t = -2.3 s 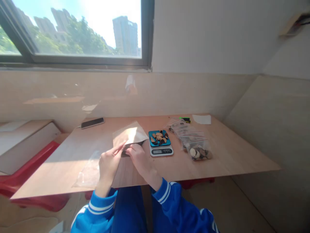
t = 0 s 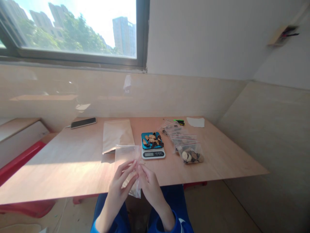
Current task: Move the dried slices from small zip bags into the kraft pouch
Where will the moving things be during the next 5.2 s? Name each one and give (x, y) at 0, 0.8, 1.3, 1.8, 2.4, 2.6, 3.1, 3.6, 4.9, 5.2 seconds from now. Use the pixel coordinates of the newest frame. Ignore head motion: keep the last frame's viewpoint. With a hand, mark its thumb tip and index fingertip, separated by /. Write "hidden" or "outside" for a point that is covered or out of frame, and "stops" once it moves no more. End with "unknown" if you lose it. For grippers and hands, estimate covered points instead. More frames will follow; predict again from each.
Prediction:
small clear zip bag: (129, 168) (130, 158) (133, 160) (134, 160) (136, 162) (134, 163) (132, 161) stops
bunch of dark-edged dried slices: (152, 140) (152, 140) (152, 140) (155, 139) (138, 149) (133, 164) (130, 161) (130, 160) (127, 166) (126, 166)
left hand: (134, 175)/(136, 163) (124, 155)/(122, 149) (126, 155)/(124, 150) (127, 155)/(126, 150) (130, 152)/(129, 148) (127, 153)/(126, 148) (122, 155)/(121, 151) (120, 156)/(120, 152) stops
right hand: (138, 166)/(130, 170) (156, 142)/(159, 134) (156, 143)/(156, 136) (159, 141)/(158, 138) (135, 150)/(129, 143) (133, 152)/(128, 141) (151, 158)/(150, 155) (143, 144)/(141, 137) (148, 142)/(146, 141) (149, 143)/(147, 141)

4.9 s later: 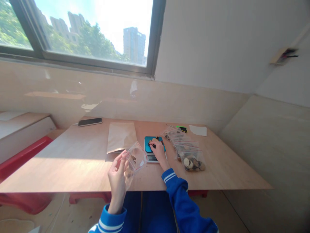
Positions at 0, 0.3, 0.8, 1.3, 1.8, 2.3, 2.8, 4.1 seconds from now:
right hand: (151, 145)/(149, 144) (151, 146)/(150, 144) (150, 147)/(149, 141) (151, 145)/(151, 141) (131, 155)/(131, 149) (157, 141)/(156, 136) (158, 141)/(156, 138) (155, 143)/(154, 141)

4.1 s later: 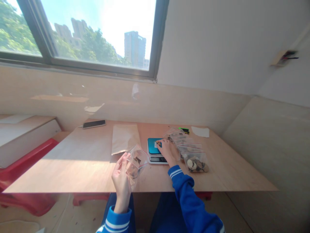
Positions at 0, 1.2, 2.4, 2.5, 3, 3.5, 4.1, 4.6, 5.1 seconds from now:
small clear zip bag: (137, 164) (147, 166) (150, 168) (150, 169) (148, 169) (152, 168) (152, 174) (149, 169) (149, 171)
bunch of dark-edged dried slices: (135, 166) (149, 173) (147, 171) (146, 171) (144, 171) (147, 172) (148, 178) (144, 173) (145, 175)
left hand: (126, 158)/(125, 154) (132, 155)/(142, 152) (133, 160)/(133, 162) (132, 160)/(132, 162) (127, 160)/(127, 162) (132, 160)/(133, 161) (134, 162)/(133, 166) (128, 159)/(130, 161) (135, 165)/(134, 165)
right hand: (158, 144)/(157, 142) (162, 150)/(160, 152) (168, 159)/(164, 159) (169, 160)/(164, 159) (169, 162)/(164, 162) (173, 161)/(167, 157) (173, 162)/(172, 162) (166, 163)/(164, 158) (167, 161)/(164, 163)

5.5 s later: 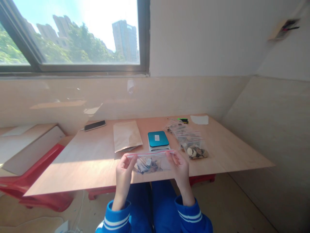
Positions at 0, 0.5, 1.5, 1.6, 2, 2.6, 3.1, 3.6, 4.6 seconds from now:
small clear zip bag: (150, 162) (151, 161) (150, 151) (150, 151) (148, 151) (148, 150) (145, 150) (145, 150) (143, 153)
bunch of dark-edged dried slices: (147, 166) (148, 165) (150, 154) (150, 154) (148, 154) (148, 152) (145, 153) (145, 152) (143, 155)
left hand: (136, 155)/(137, 158) (139, 151)/(139, 154) (146, 146)/(147, 147) (145, 145)/(146, 147) (144, 146)/(146, 147) (146, 144)/(147, 145) (143, 145)/(143, 146) (142, 145)/(144, 146) (140, 147)/(140, 149)
right hand: (167, 153)/(165, 154) (169, 152)/(168, 153) (156, 145)/(154, 147) (154, 146)/(153, 147) (152, 146)/(151, 147) (151, 143)/(151, 145) (149, 145)/(147, 146) (147, 144)/(146, 148) (149, 145)/(148, 149)

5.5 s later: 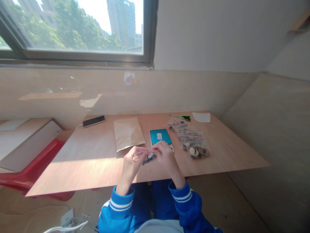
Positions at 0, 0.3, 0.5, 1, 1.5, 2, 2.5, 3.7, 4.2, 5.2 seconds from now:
small clear zip bag: (148, 156) (148, 156) (147, 155) (147, 154) (146, 155) (147, 156) (147, 156) (156, 159) (197, 151) (197, 151)
bunch of dark-edged dried slices: (149, 159) (149, 159) (147, 158) (147, 157) (146, 157) (147, 158) (147, 159) (156, 163) (198, 156) hidden
left hand: (147, 152)/(147, 152) (148, 151)/(148, 151) (144, 150)/(144, 151) (139, 150)/(139, 149) (140, 150)/(139, 150) (141, 151)/(142, 150) (143, 152)/(142, 152) (137, 149)/(144, 160) (150, 153)/(154, 156) (131, 151)/(133, 147)
right hand: (153, 147)/(152, 152) (153, 148)/(150, 151) (152, 150)/(153, 145) (156, 146)/(156, 147) (156, 149)/(155, 148) (154, 149)/(154, 151) (153, 151)/(152, 149) (176, 146)/(165, 153) (211, 137)/(206, 139) (191, 141)/(195, 138)

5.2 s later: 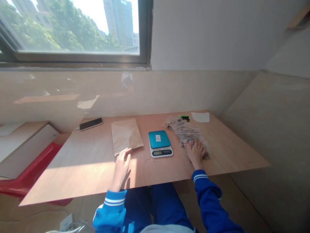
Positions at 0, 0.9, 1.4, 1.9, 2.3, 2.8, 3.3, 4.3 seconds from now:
kraft paper pouch with red label: (126, 135) (126, 132) (126, 137) (123, 141) stops
small clear zip bag: (197, 153) (200, 158) (199, 158) (199, 159) (198, 157) (136, 162) (134, 167) (147, 163)
bunch of dark-edged dried slices: hidden (198, 160) (198, 161) (197, 162) (197, 158) (135, 166) (136, 173) (146, 166)
left hand: (129, 155)/(132, 150) (120, 141)/(122, 137) (116, 118)/(116, 117) unknown
right hand: (191, 142)/(195, 139) (194, 159)/(196, 152) (201, 151)/(198, 147) (199, 149)/(195, 147) (201, 149)/(201, 150) (154, 158)/(151, 159) (140, 160)/(138, 162) (159, 153)/(161, 157)

